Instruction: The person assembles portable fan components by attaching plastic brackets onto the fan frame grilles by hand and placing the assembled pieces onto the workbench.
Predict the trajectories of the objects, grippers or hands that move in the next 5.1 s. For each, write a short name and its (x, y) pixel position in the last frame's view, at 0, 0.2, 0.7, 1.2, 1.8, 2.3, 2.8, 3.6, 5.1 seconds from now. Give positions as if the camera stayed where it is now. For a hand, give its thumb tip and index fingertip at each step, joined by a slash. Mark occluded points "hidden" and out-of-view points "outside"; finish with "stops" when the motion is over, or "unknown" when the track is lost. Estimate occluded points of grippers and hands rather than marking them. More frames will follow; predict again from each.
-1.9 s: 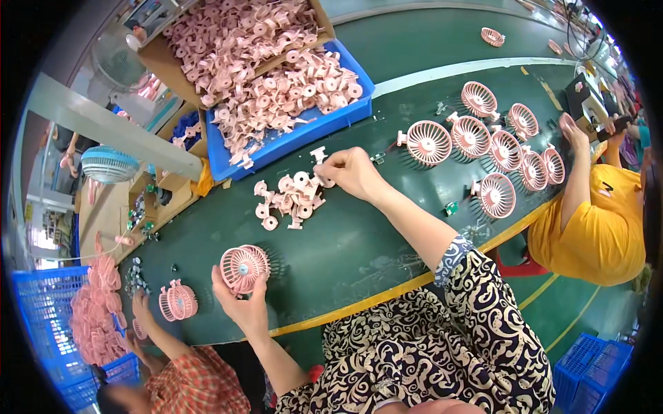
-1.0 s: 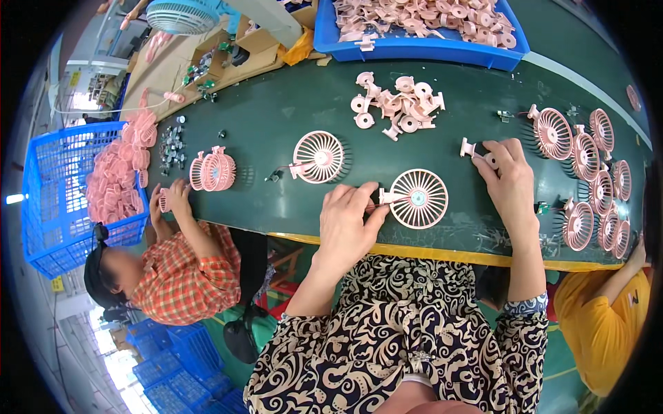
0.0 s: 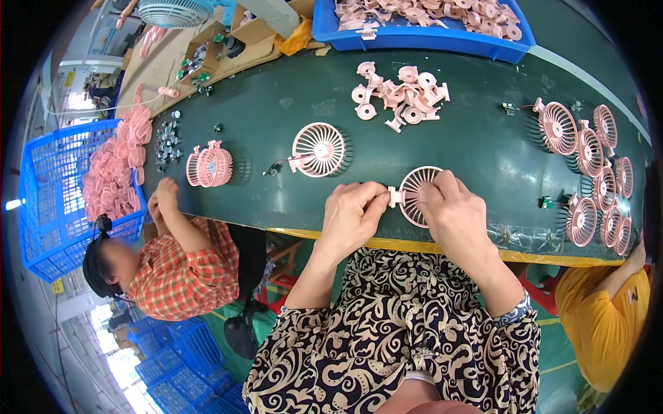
pink round fan grille: (426, 197) (426, 196) (426, 196) (427, 196) (562, 173) stops
pink round fan grille: (318, 150) (318, 150) (318, 150) (318, 150) (339, 158) (409, 192) (407, 190) (421, 200) (417, 201)
small pink plastic bracket: hidden hidden hidden hidden hidden (420, 78) (471, 172) (407, 195) (404, 199)
left hand: (386, 195)/(381, 196) (391, 187)/(384, 185) (402, 190)/(378, 158) (409, 193)/(391, 168) (361, 186)/(314, 143) (403, 223)/(386, 163) (372, 198)/(367, 174) (381, 200)/(378, 196) (397, 195)/(375, 167)
right hand: (423, 200)/(428, 194) (424, 200)/(429, 197) (425, 199)/(429, 198) (420, 204)/(426, 193) (518, 157)/(527, 145) (421, 82)/(425, 66) (470, 168)/(471, 142) (420, 203)/(427, 185) (418, 205)/(421, 200)

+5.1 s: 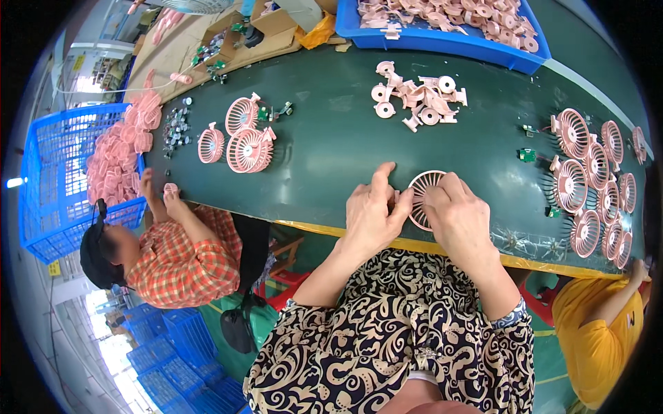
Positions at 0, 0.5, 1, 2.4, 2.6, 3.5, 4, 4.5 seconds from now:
pink round fan grille: (432, 201) (432, 199) (488, 178) (604, 166) stops
pink round fan grille: (249, 149) (249, 149) (249, 149) (262, 150) (309, 145) (322, 142) (442, 193) (442, 191)
pink round fan grille: (251, 153) (251, 153) (251, 153) (267, 152) (312, 147) (326, 145) stops
small pink plastic bracket: (416, 199) (416, 198) (464, 174) hidden hidden hidden hidden hidden
small pink plastic bracket: hidden hidden hidden hidden hidden (470, 151) (503, 155) (506, 156)
left hand: (410, 194)/(391, 165) (413, 195)/(393, 161) (404, 194)/(392, 161) (239, 153)/(237, 146) (295, 184)/(300, 170) (346, 167)/(296, 121) (447, 230)/(423, 158) (409, 197)/(409, 166)
right hand: (430, 206)/(433, 201) (432, 203)/(435, 196) (460, 213)/(477, 177) (489, 133)/(492, 114) (475, 119)/(477, 103) (479, 161)/(482, 159) (507, 161)/(516, 150) (508, 164)/(517, 151)

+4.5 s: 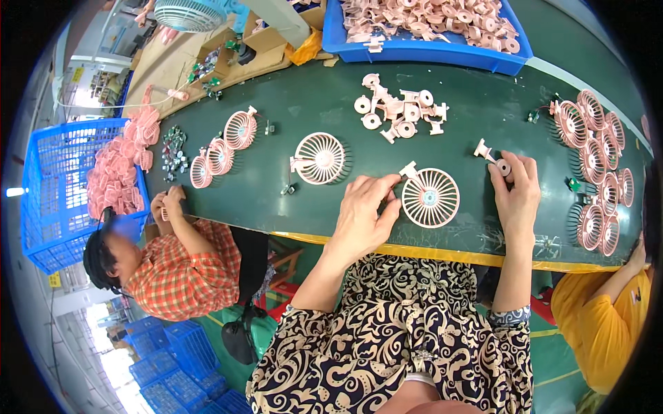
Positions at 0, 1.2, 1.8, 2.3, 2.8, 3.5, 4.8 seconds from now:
pink round fan grille: (430, 198) (438, 206) (437, 208) (442, 205) (563, 164) stops
pink round fan grille: (319, 158) (319, 158) (319, 158) (319, 158) (316, 159) (394, 186) (391, 185)
small pink plastic bracket: (493, 159) (425, 201) (422, 204) (426, 199) (553, 155) stops
left hand: (398, 206)/(397, 176) (397, 198)/(396, 199) (402, 200)/(398, 198) (417, 196)/(408, 175) (301, 175)/(291, 150) (368, 194)/(366, 170) (355, 190)/(353, 186)
right hand: (495, 167)/(504, 154) (437, 211)/(444, 197) (435, 212)/(440, 206) (426, 228)/(437, 199) (524, 175)/(534, 162) (421, 109)/(421, 101) (465, 101)/(468, 94)

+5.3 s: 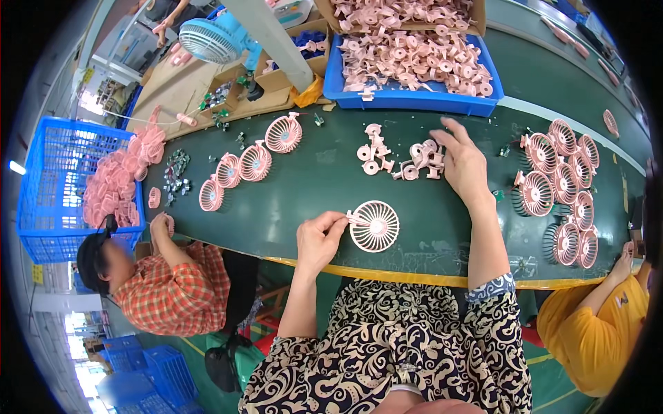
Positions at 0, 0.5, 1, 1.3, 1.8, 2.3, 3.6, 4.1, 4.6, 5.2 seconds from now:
pink round fan grille: (374, 227) (380, 237) (381, 245) (382, 245) (383, 245) (381, 244) (503, 229) (509, 209) (520, 214) (525, 215)
pink round fan grille: (283, 134) (283, 134) (283, 134) (283, 134) (283, 134) (283, 134) (284, 133) (311, 170) (328, 190) (331, 187)
small pink plastic bracket: (443, 151) (460, 157) (391, 231) (373, 241) (371, 243) (371, 242) (494, 217) hidden hidden hidden
left hand: (342, 221)/(343, 219) (347, 228)/(348, 227) (349, 239)/(348, 238) (350, 244)/(349, 243) (348, 242)/(350, 240) (353, 238)/(352, 233) (302, 156)/(289, 135) (337, 204)/(325, 172) (333, 217)/(336, 204) (336, 212)/(338, 200)
right hand: (450, 149)/(440, 129) (460, 162)/(463, 147) (401, 235)/(403, 220) (383, 244)/(387, 231) (385, 251)/(386, 237) (386, 248)/(389, 245) (491, 243)/(505, 228) (491, 203)/(498, 193) (497, 229)/(508, 220) (478, 248)/(482, 244)

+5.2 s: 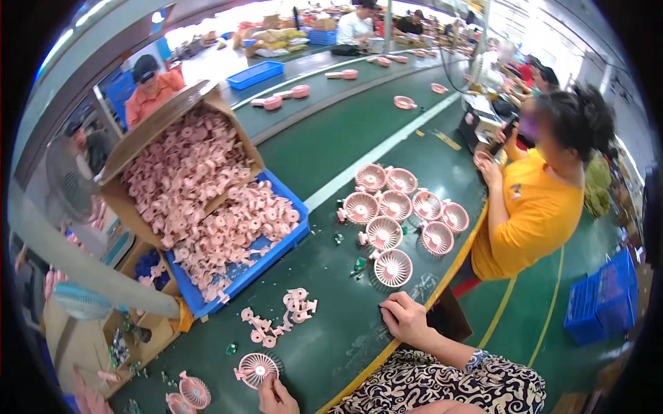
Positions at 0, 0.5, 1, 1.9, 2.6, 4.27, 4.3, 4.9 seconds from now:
pink round fan grille: (258, 371) (258, 365) (259, 367) (306, 352) (318, 350) (325, 350) stops
small pink plastic bracket: hidden hidden (300, 288) (322, 310) (323, 312) (315, 357) stops
left hand: (277, 382)/(271, 373) (278, 377)/(274, 372) (283, 375)/(277, 371) (333, 366)/(324, 351) (306, 365)/(295, 358) (312, 357)/(295, 354) (312, 357)/(295, 354) (314, 353)/(292, 349)
right hand: (383, 310)/(383, 307) (332, 287)/(329, 281) (304, 286)/(296, 270) (337, 306)/(335, 298) (336, 308)/(328, 297) (334, 352)/(328, 346) (332, 355)/(327, 347) (343, 367)/(325, 350)

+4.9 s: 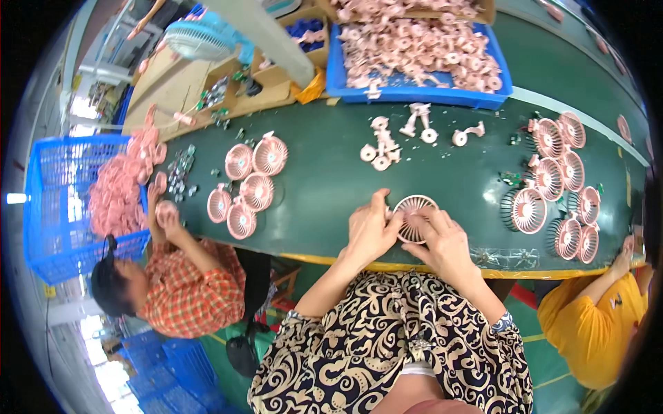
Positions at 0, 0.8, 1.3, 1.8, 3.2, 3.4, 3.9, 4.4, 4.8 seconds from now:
pink round fan grille: (416, 218) (533, 188) (547, 190) stops
pink round fan grille: (256, 191) (255, 191) (358, 196) (391, 202) (413, 205) (413, 203) (476, 182) (521, 164) (521, 164)
pink round fan grille: (241, 220) (241, 220) (241, 220) (241, 220) (241, 220) (241, 220) (241, 220) (275, 224) (384, 206)
small pink plastic bracket: (403, 216) (526, 177) (539, 176) (539, 176) (539, 176) (539, 176) hidden hidden hidden
small pink plastic bracket: (468, 134) (468, 134) (467, 135) (448, 166) (401, 204) (399, 201) (462, 174) (514, 150) (514, 150)
left hand: (400, 212)/(386, 191) (294, 192)/(272, 181) (387, 237)/(373, 204) (364, 209)/(368, 184) (384, 203)/(381, 200) (392, 199)/(378, 184) (321, 196)/(310, 184) (268, 222)/(265, 221) (390, 244)/(391, 229)
right hand: (409, 246)/(414, 218) (525, 205)/(535, 195) (467, 151)/(475, 138) (460, 183)/(456, 170) (413, 210)/(416, 206) (413, 210)/(415, 206) (468, 196)/(481, 176) (445, 153)/(454, 138) (431, 146)/(435, 132)

